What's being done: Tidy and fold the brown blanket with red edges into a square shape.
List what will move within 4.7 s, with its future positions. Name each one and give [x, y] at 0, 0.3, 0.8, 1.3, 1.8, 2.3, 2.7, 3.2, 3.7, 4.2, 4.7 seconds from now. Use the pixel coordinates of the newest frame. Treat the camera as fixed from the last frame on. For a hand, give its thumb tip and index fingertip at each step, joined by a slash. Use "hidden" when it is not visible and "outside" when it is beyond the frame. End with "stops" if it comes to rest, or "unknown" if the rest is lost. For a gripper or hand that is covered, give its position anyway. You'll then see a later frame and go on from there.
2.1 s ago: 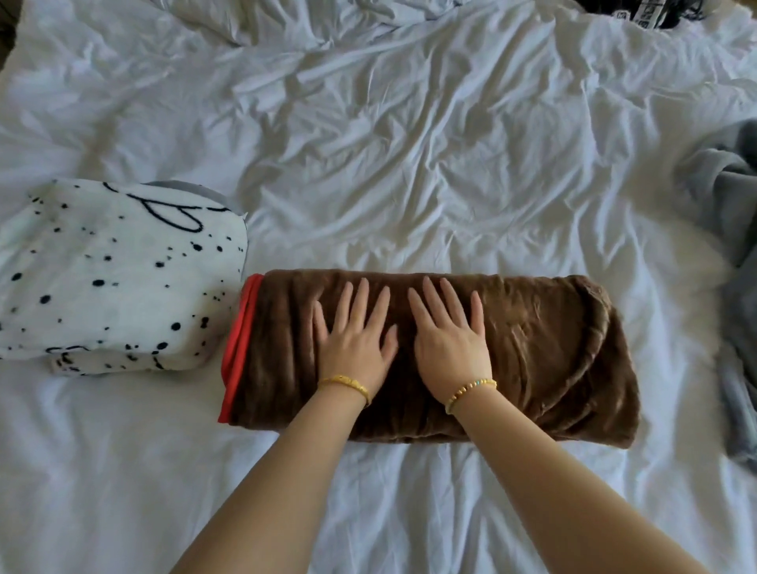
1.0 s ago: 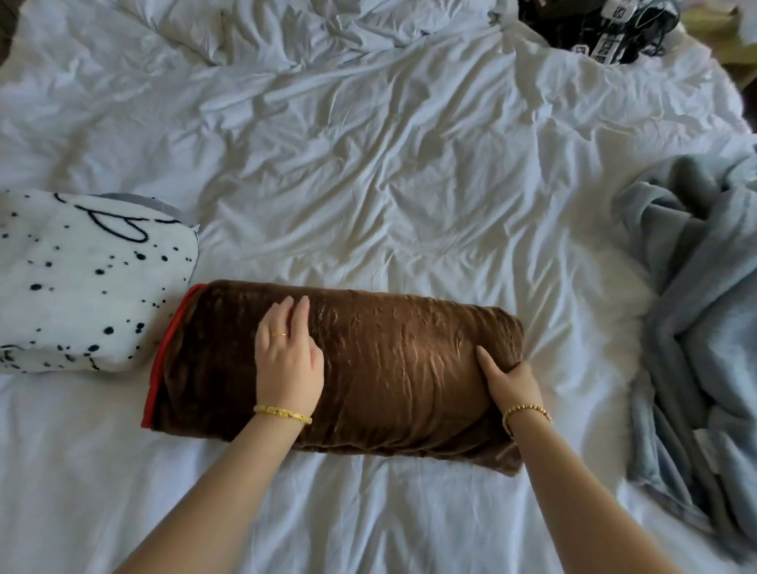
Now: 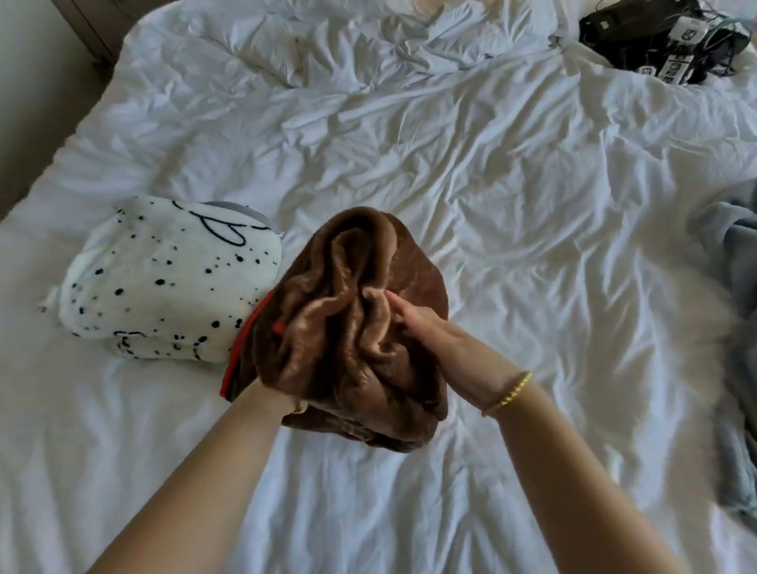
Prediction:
brown blanket with red edges: [352, 331] [325, 336] [342, 335] [316, 332] [317, 351] [331, 360] [339, 362] [335, 361] [329, 351] [333, 361] [335, 347]
left hand: [342, 362]/[337, 319] [228, 259]/[284, 298] [328, 308]/[282, 260] [260, 279]/[252, 306] [305, 291]/[308, 259] [313, 314]/[316, 299] [318, 314]/[325, 298] [307, 300]/[310, 287] [324, 336]/[314, 299] [305, 307]/[260, 299] [286, 302]/[265, 315]
right hand: [404, 306]/[379, 289] [299, 312]/[302, 291] [351, 319]/[327, 284] [376, 275]/[373, 252] [327, 305]/[325, 271] [330, 328]/[342, 298] [337, 334]/[352, 301] [310, 291]/[317, 277] [347, 308]/[371, 281] [352, 327]/[392, 321] [372, 319]/[390, 321]

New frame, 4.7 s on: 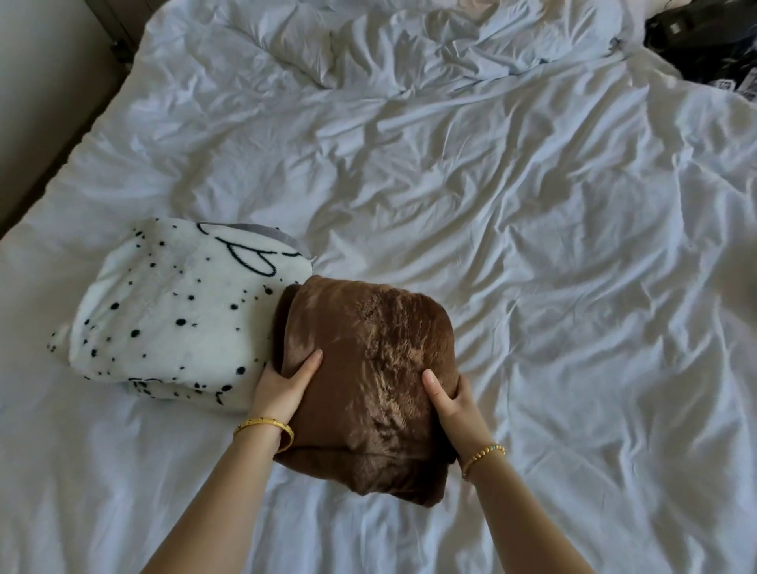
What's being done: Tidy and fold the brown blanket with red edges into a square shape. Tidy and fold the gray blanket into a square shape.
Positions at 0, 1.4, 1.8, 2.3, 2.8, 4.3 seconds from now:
brown blanket with red edges: [367, 388] [350, 350] stops
left hand: [320, 347]/[293, 354] [499, 470]/[513, 440] outside outside outside unknown
right hand: [419, 374]/[433, 369] [592, 550]/[572, 482] outside outside outside unknown

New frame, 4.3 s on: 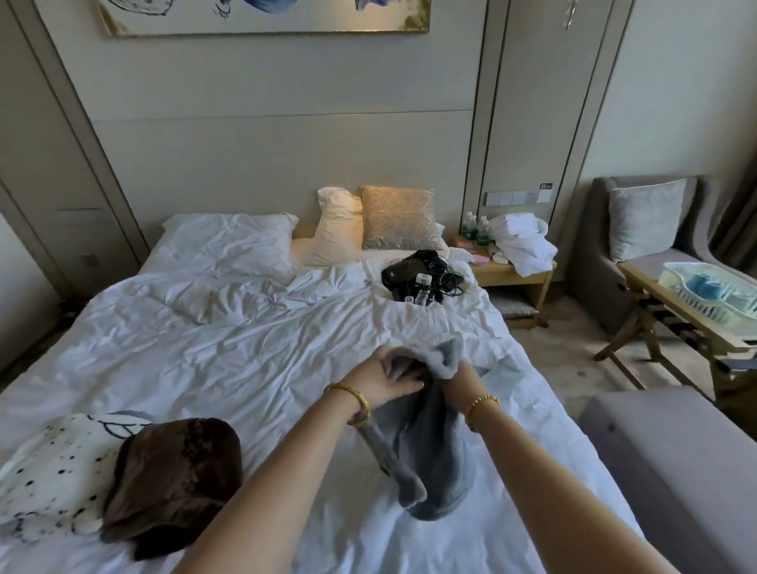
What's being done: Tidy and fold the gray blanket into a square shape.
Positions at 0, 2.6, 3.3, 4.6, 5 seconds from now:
gray blanket: [423, 426] [381, 378] [386, 418] [398, 416] [403, 420]
left hand: [420, 382]/[404, 363] [310, 350]/[301, 347] [346, 482]/[340, 468] [394, 461]/[407, 466] [416, 473]/[443, 480]
right hand: [436, 368]/[432, 374] [440, 337]/[440, 321] [464, 469]/[445, 464] [483, 416]/[483, 410] [461, 425]/[433, 469]

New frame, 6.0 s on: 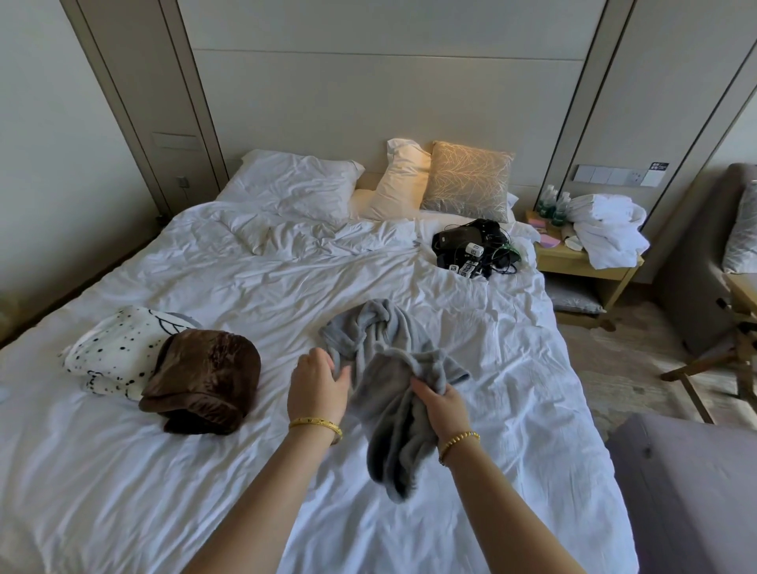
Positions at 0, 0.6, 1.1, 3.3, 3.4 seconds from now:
gray blanket: [393, 385] [390, 396] [393, 386] [365, 425] [366, 402]
left hand: [349, 364]/[331, 371] [366, 367]/[372, 367] [388, 364]/[397, 379] [313, 432]/[314, 436] [322, 384]/[327, 390]
right hand: [409, 380]/[409, 387] [420, 366]/[407, 392] [401, 378]/[412, 347] [442, 446]/[434, 451] [420, 386]/[412, 388]

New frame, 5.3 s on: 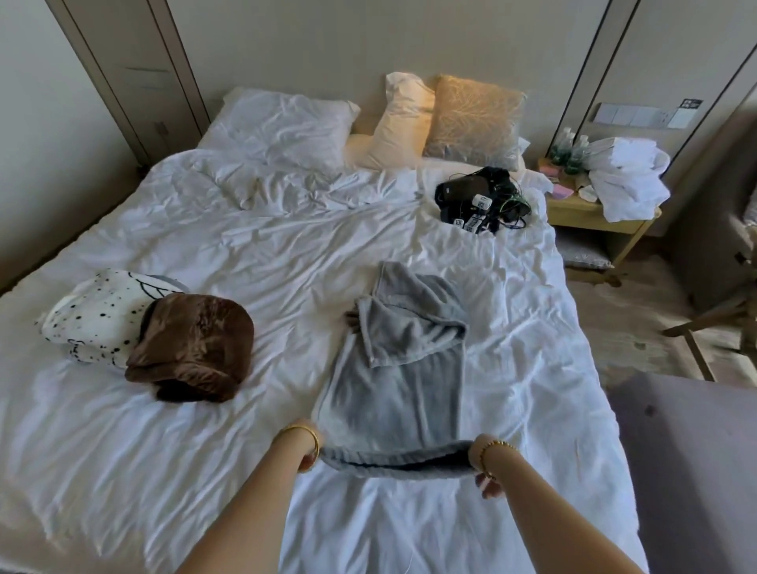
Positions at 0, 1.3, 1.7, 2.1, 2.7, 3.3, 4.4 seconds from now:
gray blanket: [400, 373] [375, 443] [366, 474] [406, 427] [406, 427] [420, 413] [422, 415]
left hand: [322, 435]/[314, 444] [268, 516]/[276, 473] outside/[253, 563] [263, 556]/[262, 524] [354, 376]/[341, 358] [386, 329]/[378, 312] [384, 308]/[388, 316]
right hand: [478, 457]/[483, 482] outside/[446, 551] outside outside [400, 392]/[403, 372] [441, 342]/[447, 326] [470, 322]/[474, 326]

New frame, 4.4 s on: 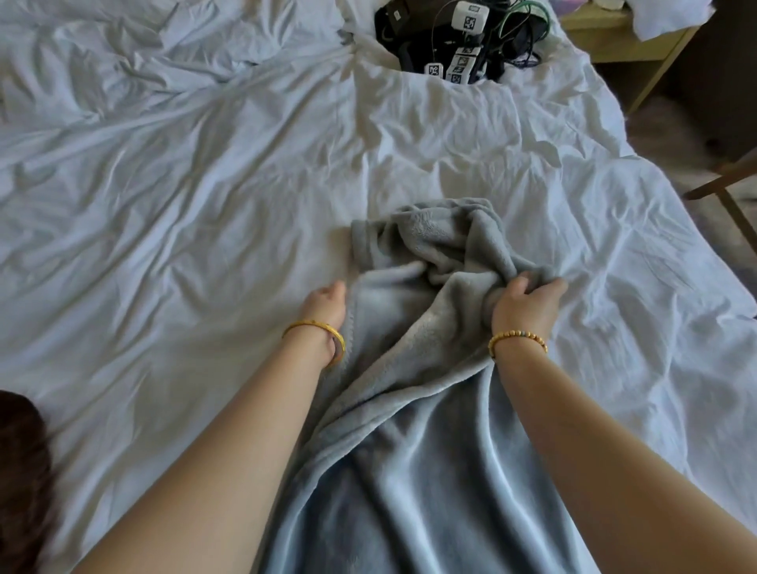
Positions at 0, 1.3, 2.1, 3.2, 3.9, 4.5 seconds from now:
gray blanket: [426, 391] [418, 371] [427, 399] [440, 408] [421, 401] [410, 301]
left hand: [336, 283]/[350, 295] [311, 153]/[311, 155] [371, 282]/[382, 285] [381, 342]/[384, 336] [302, 311]/[297, 322] unknown
right hand: [534, 275]/[538, 279] [530, 217]/[527, 217] [416, 275]/[413, 258] [484, 247]/[487, 239] [456, 272]/[471, 298] unknown

